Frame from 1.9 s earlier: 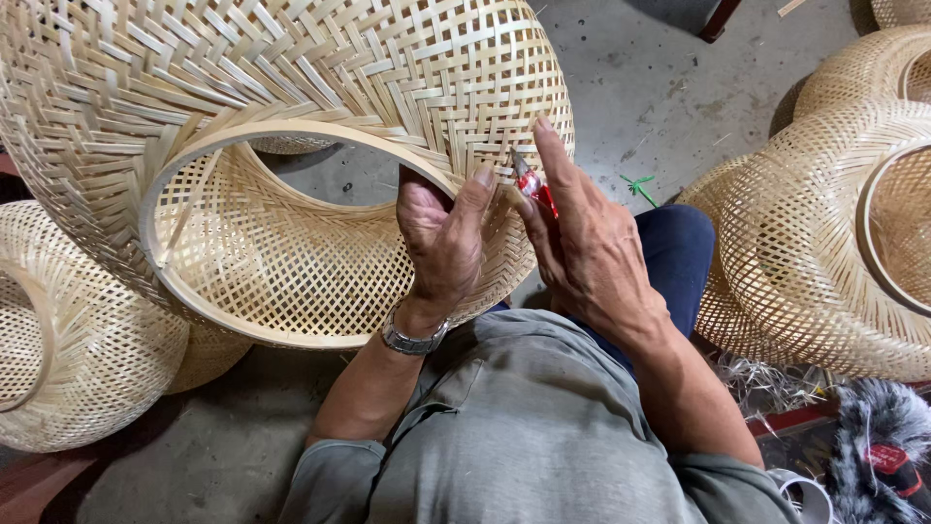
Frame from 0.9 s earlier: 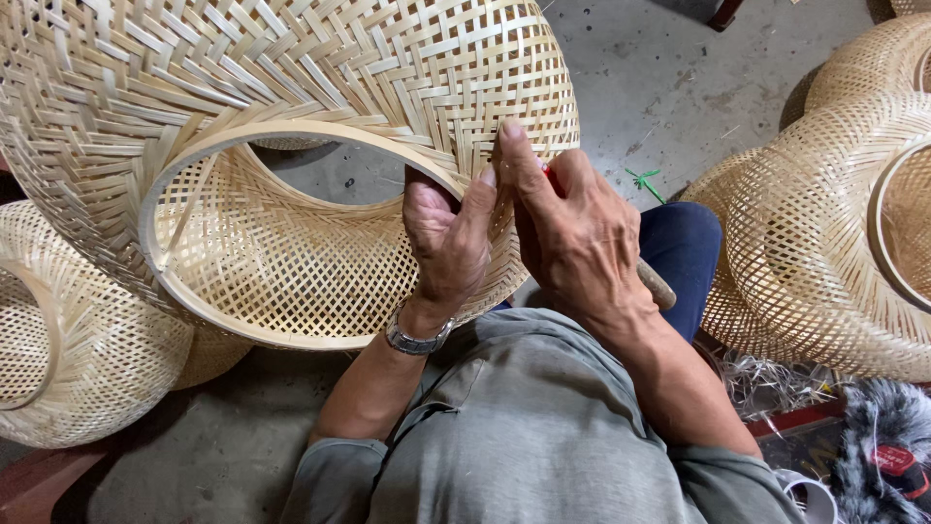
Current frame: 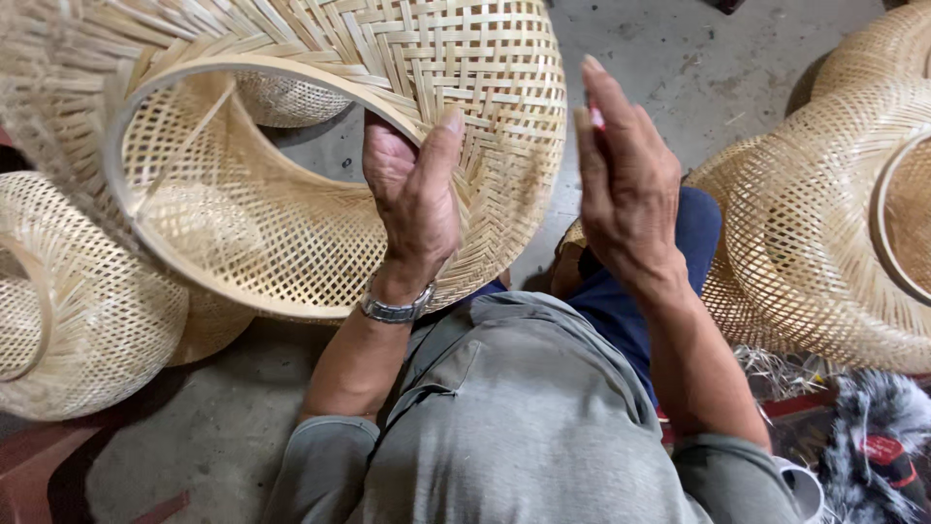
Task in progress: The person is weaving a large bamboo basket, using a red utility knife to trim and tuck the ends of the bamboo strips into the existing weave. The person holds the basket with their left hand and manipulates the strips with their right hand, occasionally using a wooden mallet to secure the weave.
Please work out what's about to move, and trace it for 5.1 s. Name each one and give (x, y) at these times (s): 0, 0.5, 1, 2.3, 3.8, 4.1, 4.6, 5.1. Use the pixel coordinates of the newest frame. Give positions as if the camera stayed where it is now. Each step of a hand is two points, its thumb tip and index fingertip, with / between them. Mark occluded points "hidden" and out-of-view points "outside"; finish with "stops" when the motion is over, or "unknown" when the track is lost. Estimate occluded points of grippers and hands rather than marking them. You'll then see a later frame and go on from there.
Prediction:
large woven bamboo basket: (284, 61) (334, 112) (344, 108) (335, 113) (305, 68) (302, 71) (298, 80) (290, 80)
red knife with wooden handle: (598, 122) (585, 175) (577, 169) (544, 179) (544, 171) (519, 175) (508, 172) (522, 178)
left hand: (453, 121)/(436, 102) (481, 140)/(462, 109) (498, 160)/(487, 124) (457, 122)/(461, 84) (445, 134)/(443, 101) (454, 139)/(461, 126) (458, 144)/(468, 133) (442, 141)/(453, 141)
right hand: (580, 126)/(596, 70) (539, 181)/(547, 131) (540, 166)/(543, 134) (540, 199)/(564, 128) (527, 185)/(549, 113) (504, 194)/(535, 100) (492, 188)/(509, 107) (505, 189)/(536, 102)

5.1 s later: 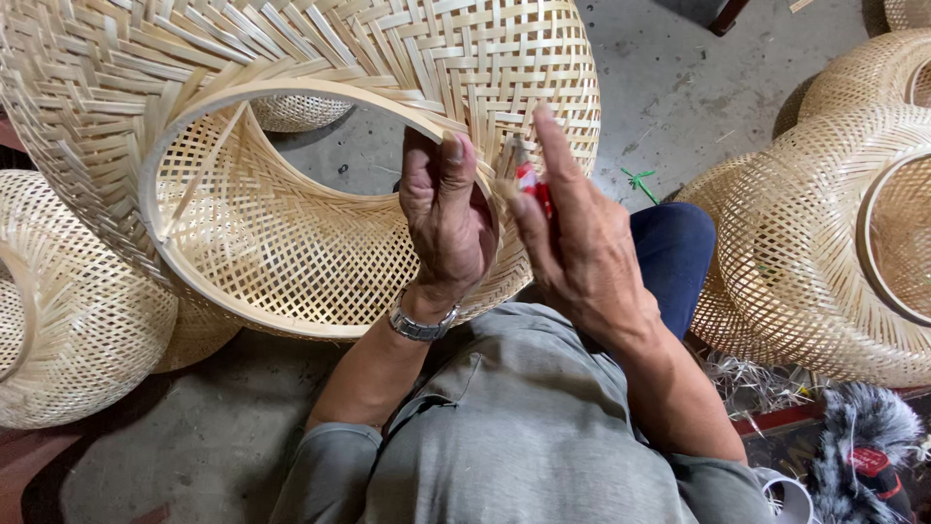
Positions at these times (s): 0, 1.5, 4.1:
large woven bamboo basket: (303, 80) (338, 136) (358, 85)
red knife with wooden handle: (532, 186) (569, 196) (582, 248)
left hand: (453, 147)/(463, 148) (479, 115)/(438, 58) (427, 11)/(418, 5)
right hand: (514, 197)/(550, 112) (566, 204)/(590, 124) (551, 245)/(598, 163)

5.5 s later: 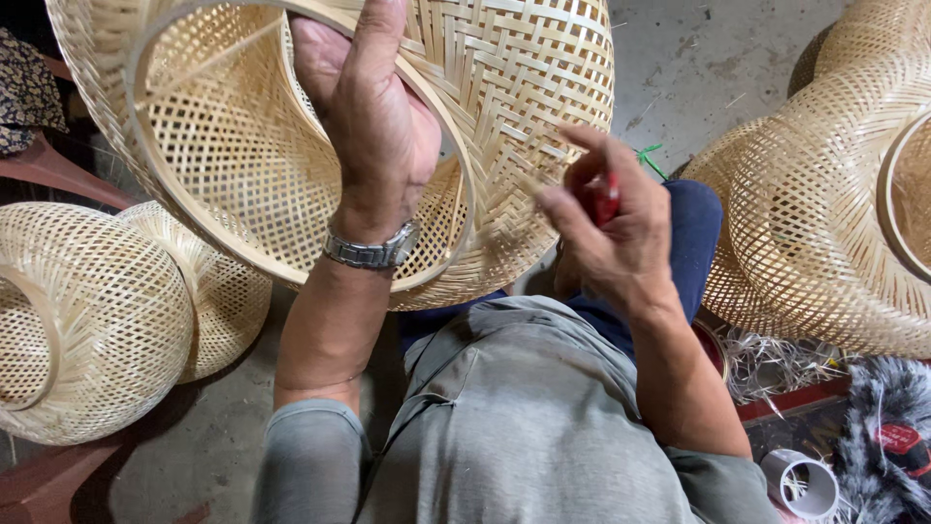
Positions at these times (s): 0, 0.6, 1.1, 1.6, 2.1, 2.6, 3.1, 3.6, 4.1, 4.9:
large woven bamboo basket: (313, 109) (312, 112) (309, 114) (321, 122) (347, 134) (344, 141) (338, 144) (373, 155) (443, 189) (443, 185)
red knife with wooden handle: (604, 196) (566, 191) (583, 201) (586, 194) (572, 182) (551, 198) (547, 204) (690, 209) (659, 259) (620, 250)
left hand: (386, 0)/outside (409, 14)/outside (411, 12)/outside (427, 28)/outside (483, 161)/(479, 87) (497, 174)/(485, 110) (503, 164)/(495, 119) (519, 165)/(521, 124) (582, 216)/(603, 191) (583, 227)/(603, 199)
right hand: (535, 187)/(562, 128) (503, 197)/(526, 135) (518, 182)/(547, 131) (531, 159)/(572, 119) (541, 178)/(579, 104) (544, 180)/(580, 119) (532, 185)/(564, 131) (672, 205)/(656, 169) (654, 276)/(680, 220) (623, 278)/(641, 221)

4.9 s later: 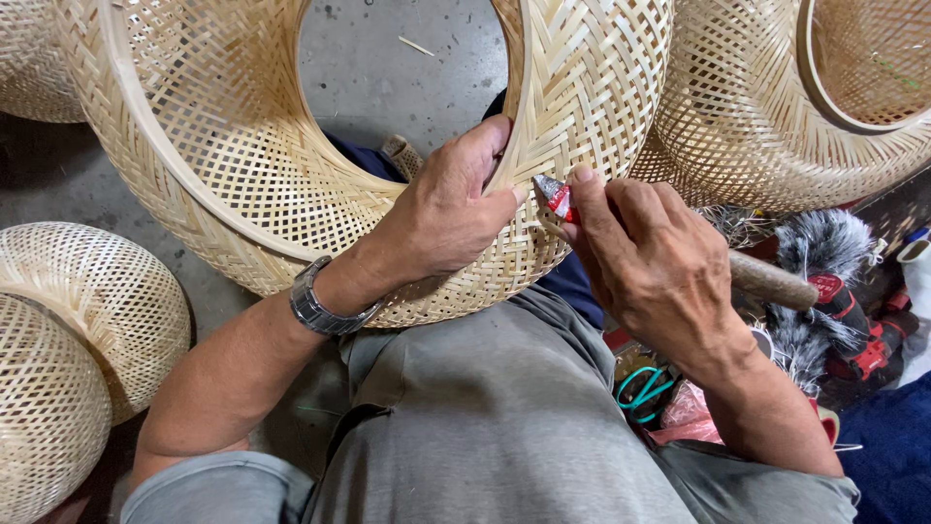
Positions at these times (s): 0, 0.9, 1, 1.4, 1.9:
red knife with wooden handle: (561, 204) (594, 220) (587, 216) (583, 210) (699, 174)
right hand: (569, 234)/(579, 168) (540, 233)/(540, 181) (538, 230)/(537, 181) (537, 229)/(539, 184) (614, 161)/(660, 107)

